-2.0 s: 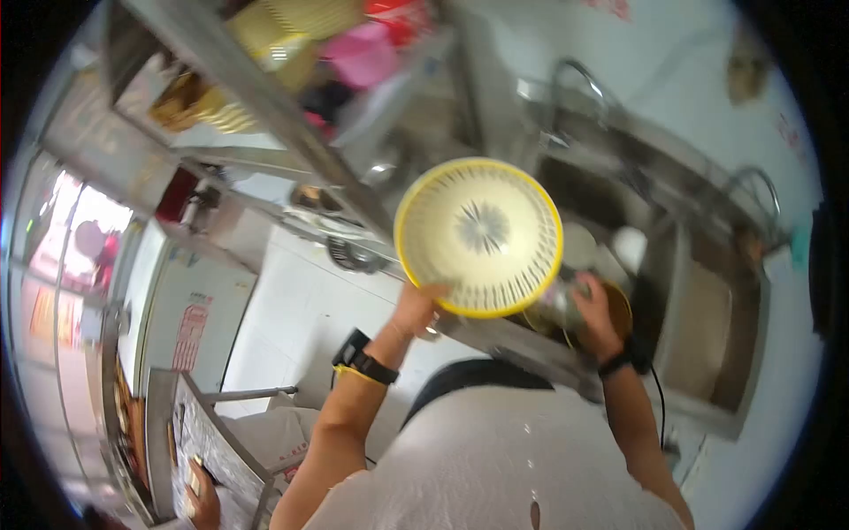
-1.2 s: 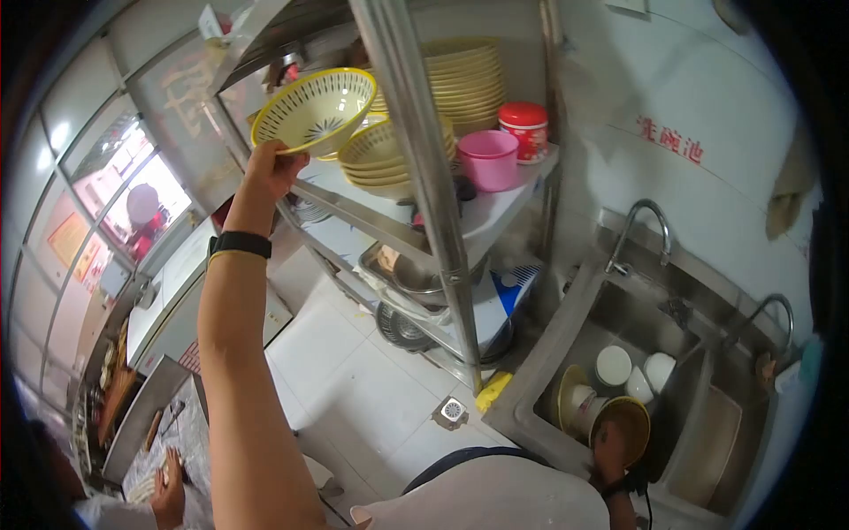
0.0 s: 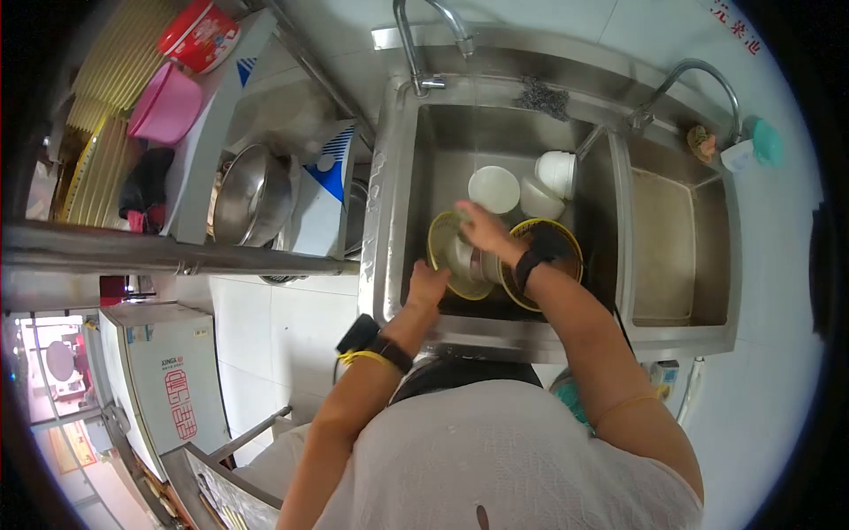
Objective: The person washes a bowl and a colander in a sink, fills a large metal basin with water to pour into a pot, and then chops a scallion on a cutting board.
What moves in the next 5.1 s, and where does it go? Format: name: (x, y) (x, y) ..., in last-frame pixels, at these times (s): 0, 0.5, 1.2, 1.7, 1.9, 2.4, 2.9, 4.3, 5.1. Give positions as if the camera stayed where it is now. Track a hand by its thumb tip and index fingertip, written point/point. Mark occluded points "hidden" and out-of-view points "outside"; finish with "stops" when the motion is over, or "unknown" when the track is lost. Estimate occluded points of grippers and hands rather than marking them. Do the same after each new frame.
yellow-rimmed patterned bowl: (455, 256) (463, 254) (483, 181) (520, 180) (513, 183) (532, 213) (526, 181) (528, 204) (524, 219)
green dishcloth: (463, 241) (500, 240) (528, 223) (487, 158) (479, 201) (489, 209) (498, 217) (529, 215) hidden
stack of small white bowls: (471, 258) (486, 245) (461, 252) stops
left hand: (447, 270)/(432, 261) (459, 272)/(454, 270) (459, 211)/(449, 186) (502, 216)/(499, 193) (488, 223)/(489, 200) (495, 235)/(496, 196) (490, 235)/(468, 188) (514, 255)/(517, 252) (499, 271)/(505, 280)
right hand: (462, 224)/(461, 206) (490, 266)/(483, 258) (530, 212)/(531, 195) (499, 167)/(503, 151) (486, 209)/(472, 193) (500, 174)/(492, 164) (513, 218)/(509, 217) (515, 246)/(537, 201) (569, 221)/(528, 208)

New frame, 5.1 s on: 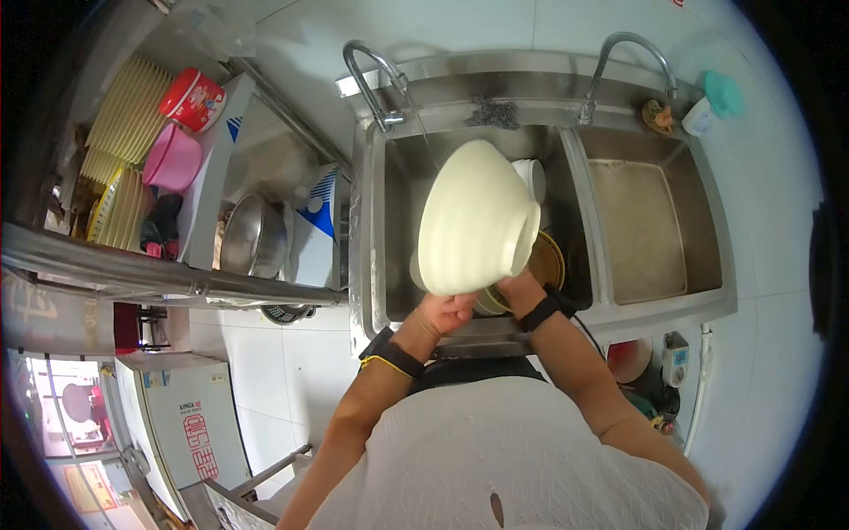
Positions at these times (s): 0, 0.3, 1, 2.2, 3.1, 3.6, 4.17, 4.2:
yellow-rimmed patterned bowl: (475, 219) (465, 217) (440, 241) (364, 260) (73, 401) (75, 254) (111, 201) (111, 201)
green dishcloth: hidden hidden (426, 246) (440, 274) (503, 306) (509, 305) (504, 289) (505, 287)
left hand: (462, 269)/(468, 276) (409, 217)/(444, 208) (400, 243)/(430, 235) (309, 281)/(340, 265) (86, 414)/(86, 413) (81, 274)/(78, 262) (125, 317)/(121, 300) (143, 331)/(137, 315)
right hand: (520, 213)/(481, 210) (537, 194)/(511, 188) (423, 265)/(424, 229) (461, 284)/(442, 276) (515, 309)/(511, 295) (518, 314)/(517, 297) (513, 299)/(517, 280) (512, 296)/(518, 277)

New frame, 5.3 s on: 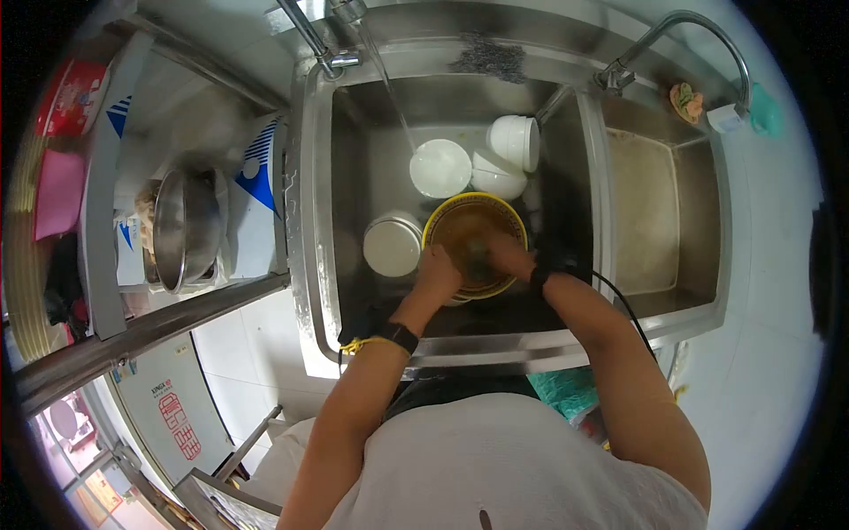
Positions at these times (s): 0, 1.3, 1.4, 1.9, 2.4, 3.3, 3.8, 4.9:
brown bowl: (474, 245) (460, 242) (457, 240) (433, 261) (424, 235) (471, 223) (481, 275) (372, 297)
green dishcloth: (479, 254) (462, 185) (455, 169) (427, 180) (421, 195) (465, 251) (481, 162) (443, 226)
left hand: (455, 267)/(445, 253) (430, 243)/(423, 208) (425, 242)/(416, 209) (409, 280)/(387, 254) (413, 261)/(390, 239) (440, 268)/(456, 258) (438, 309)/(465, 297) (347, 297)/(370, 285)
right hand: (485, 258)/(478, 246) (473, 179)/(474, 164) (464, 154)/(467, 139) (429, 166)/(420, 161) (421, 211)/(422, 191) (486, 301)/(483, 289) (522, 187)/(481, 195) (460, 268)/(443, 242)

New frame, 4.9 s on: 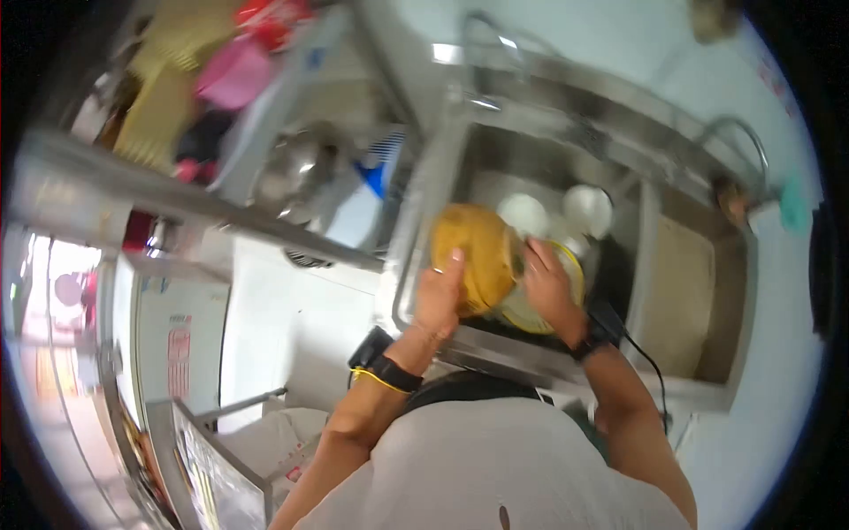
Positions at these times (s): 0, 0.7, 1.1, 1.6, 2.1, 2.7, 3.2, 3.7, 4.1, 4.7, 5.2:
yellow-rimmed patterned bowl: (543, 288) (543, 288) (543, 288) (543, 288) (543, 288) (543, 288) (543, 288) (543, 288) (543, 288) (543, 288) (544, 254)
brown bowl: (474, 258) (202, 374) (137, 350) (66, 231) (74, 145) (101, 137) hidden hidden hidden hidden hidden
green dishcloth: (519, 254) hidden hidden hidden hidden hidden (563, 285) stops
left hand: (461, 247)/(472, 253) (205, 393)/(210, 374) (153, 366)/(151, 360) (73, 244)/(73, 243) (79, 155)/(77, 149) (98, 144)/(102, 139) (121, 200)/(129, 195) (296, 342)/(310, 340) (474, 316)/(489, 307) (481, 270)/(483, 261) (491, 265)/(482, 256)
right hand: (532, 271)/(527, 246) (473, 334)/(483, 336) (418, 332)/(430, 313) (300, 291)/(305, 276) (268, 287)/(266, 275) (236, 318)/(232, 304) (285, 400)/(282, 390) (364, 412)/(363, 403) (504, 444)/(506, 437) (582, 253)/(588, 236) (570, 236)/(569, 233)

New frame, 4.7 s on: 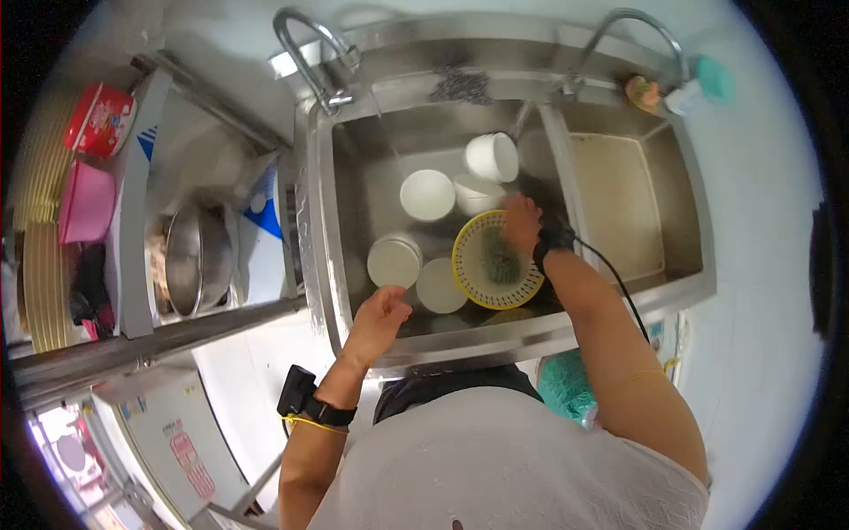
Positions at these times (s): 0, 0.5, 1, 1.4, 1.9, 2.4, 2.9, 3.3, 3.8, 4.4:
yellow-rimmed patterned bowl: (499, 260) (467, 246) (421, 216) (443, 221) (444, 221) (418, 183) (440, 191) (442, 209) (425, 204) (469, 240)
green dishcloth: (500, 262) (500, 262) (424, 214) (385, 225) (447, 173) (460, 218) (482, 173) (483, 170) (486, 166) (490, 160)
left hand: (404, 308)/(403, 293) (414, 284)/(402, 276) (425, 260)/(421, 233) (429, 268)/(435, 247) (422, 278)/(409, 236) (427, 253)/(415, 228) (399, 244)/(388, 225) (418, 265)/(393, 241) (405, 265)/(399, 253) (434, 303)/(444, 308)
right hand: (506, 225)/(507, 205) (487, 214)/(485, 209) (435, 228)/(429, 192) (416, 245)/(382, 211) (450, 176)/(454, 155) (458, 218)/(459, 207) (479, 176)/(480, 157) (429, 245)/(406, 247) (497, 278)/(499, 256) (486, 171)/(467, 162)

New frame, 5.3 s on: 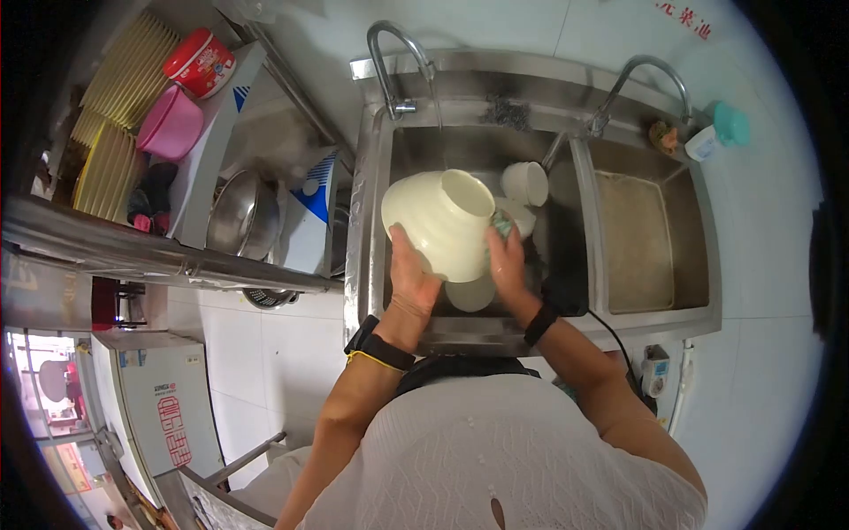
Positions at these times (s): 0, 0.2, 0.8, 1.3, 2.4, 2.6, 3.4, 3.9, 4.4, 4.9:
yellow-rimmed patterned bowl: (439, 225) (434, 222) (439, 255) (426, 237) (49, 378) (18, 292) (89, 164) (89, 164) (89, 164) hidden
green dishcloth: (501, 225) (460, 245) (507, 246) (464, 224) hidden hidden (509, 297) (483, 219) (468, 204) (471, 230)
small white bowl: (468, 205) (468, 205) (468, 205) (468, 205) (468, 205) (468, 205) (468, 205) (468, 205) (469, 214) (479, 238)
left hand: (397, 225)/(426, 212) (396, 228)/(424, 216) (389, 255)/(413, 248) (370, 248)/(397, 231) (68, 403)/(67, 394) (23, 308)/(26, 302) (91, 316)/(93, 300) (399, 306)/(405, 304) (439, 297)/(443, 294) (454, 270)/(455, 263)
right hand: (490, 231)/(498, 215) (453, 258)/(470, 222) (489, 219)/(478, 228) (460, 236)/(461, 213) (512, 310)/(502, 286) (518, 304)/(512, 289) (514, 299)/(517, 287) (478, 207)/(484, 204) (476, 200)/(472, 192) (473, 216)/(465, 214)

